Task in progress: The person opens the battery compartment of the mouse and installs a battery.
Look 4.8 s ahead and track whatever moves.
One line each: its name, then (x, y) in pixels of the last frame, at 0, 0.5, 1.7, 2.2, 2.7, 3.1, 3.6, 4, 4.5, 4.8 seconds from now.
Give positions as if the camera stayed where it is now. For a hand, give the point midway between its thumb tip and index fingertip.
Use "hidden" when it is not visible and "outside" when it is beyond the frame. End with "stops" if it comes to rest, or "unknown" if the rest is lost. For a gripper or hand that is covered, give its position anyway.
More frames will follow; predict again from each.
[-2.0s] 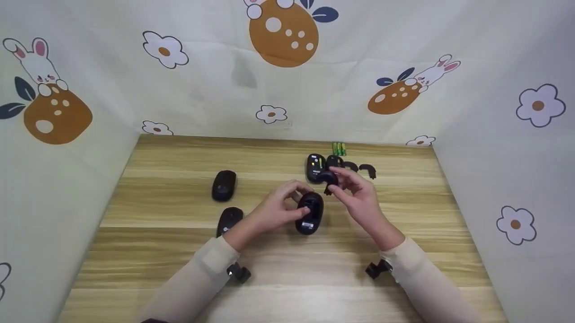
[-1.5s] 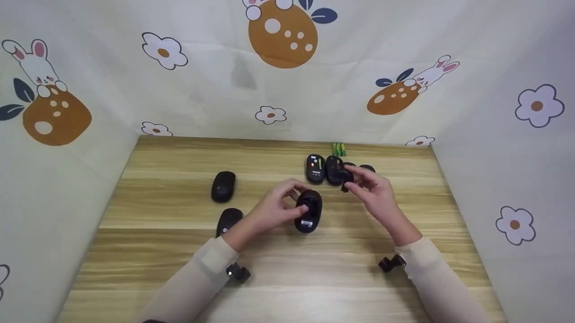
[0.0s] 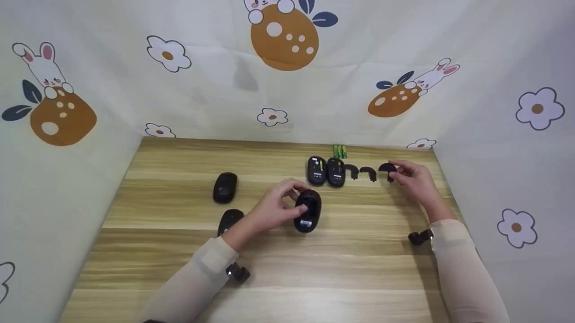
right hand: (387, 171) (386, 171) (384, 173) (384, 170) (362, 158) (347, 152) stops

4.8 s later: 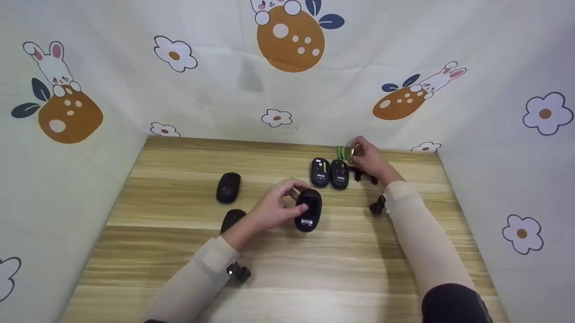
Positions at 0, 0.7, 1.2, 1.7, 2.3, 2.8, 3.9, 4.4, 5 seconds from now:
green AA battery: (351, 154) (355, 155) (352, 160) (340, 167) (329, 177) (320, 188) (313, 197) stops
right hand: (348, 156) (350, 155) (349, 159) (338, 166) (327, 175) (318, 187) (307, 201) (308, 200) (307, 193)

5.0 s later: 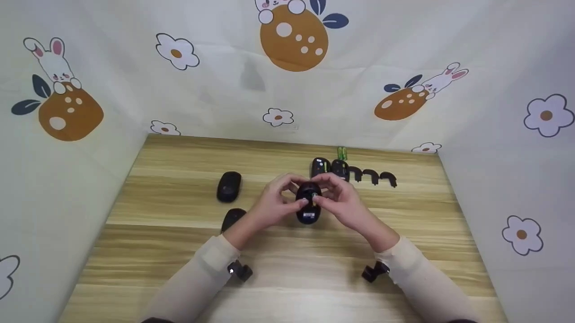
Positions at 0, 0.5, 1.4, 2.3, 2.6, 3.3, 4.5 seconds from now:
black wireless mouse: (308, 203) (311, 203) (309, 201) (308, 191) (303, 185) (300, 174) (301, 171)
green AA battery: (314, 195) (317, 194) (314, 195) (313, 184) (309, 179) (305, 168) (305, 165)
left hand: (304, 195) (307, 195) (304, 189) (301, 193) (296, 189) (294, 178) (296, 176)
right hand: (309, 193) (310, 193) (306, 200) (306, 193) (302, 189) (298, 178) (298, 176)

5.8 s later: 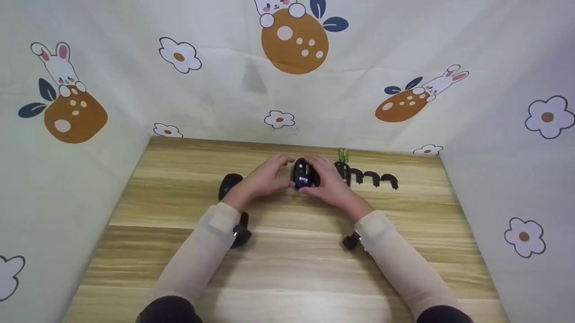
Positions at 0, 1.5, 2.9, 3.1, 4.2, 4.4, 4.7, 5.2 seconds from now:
black wireless mouse: hidden (237, 227) (237, 225) (237, 225) (258, 215) (263, 211) (272, 208) (288, 207)
left hand: (290, 175) (233, 215) (231, 230) (231, 230) (251, 221) (257, 216) (266, 211) (280, 208)
right hand: (298, 177) (259, 214) (231, 232) (232, 232) (250, 219) (257, 217) (267, 213) (283, 210)

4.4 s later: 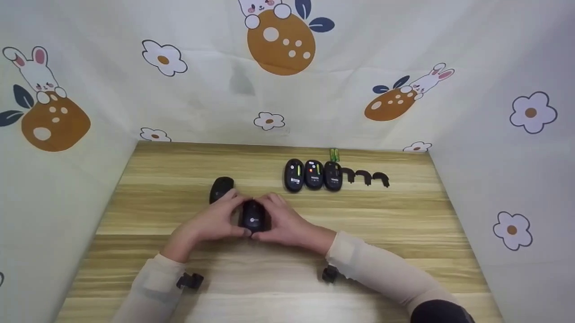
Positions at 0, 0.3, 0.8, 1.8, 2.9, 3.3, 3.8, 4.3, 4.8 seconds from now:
black wireless mouse: (253, 216) (262, 212) (278, 210) (299, 201) (306, 196) (306, 197) (308, 197) (308, 197) (306, 205)
left hand: (249, 219) (258, 214) (272, 211) (293, 202) (299, 199) stops
right hand: (249, 220) (259, 216) (275, 212) (297, 204) (306, 201) (306, 203) (308, 200) stops

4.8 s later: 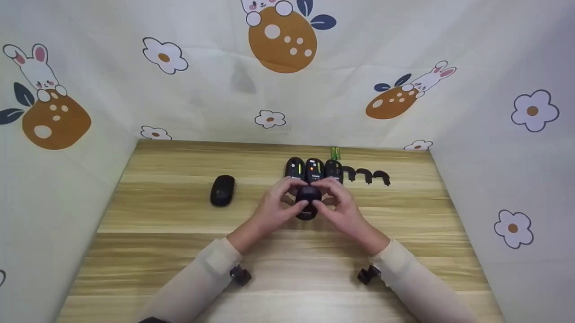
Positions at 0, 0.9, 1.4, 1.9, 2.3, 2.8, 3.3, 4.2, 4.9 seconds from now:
black battery cover: (309, 193) (309, 194) (310, 196) (310, 196) (311, 193) (320, 183) (334, 180) (374, 170) (395, 169)
right hand: (309, 196) (308, 197) (309, 201) (308, 200) (310, 196) (318, 187) (332, 183) (374, 173) (394, 172)

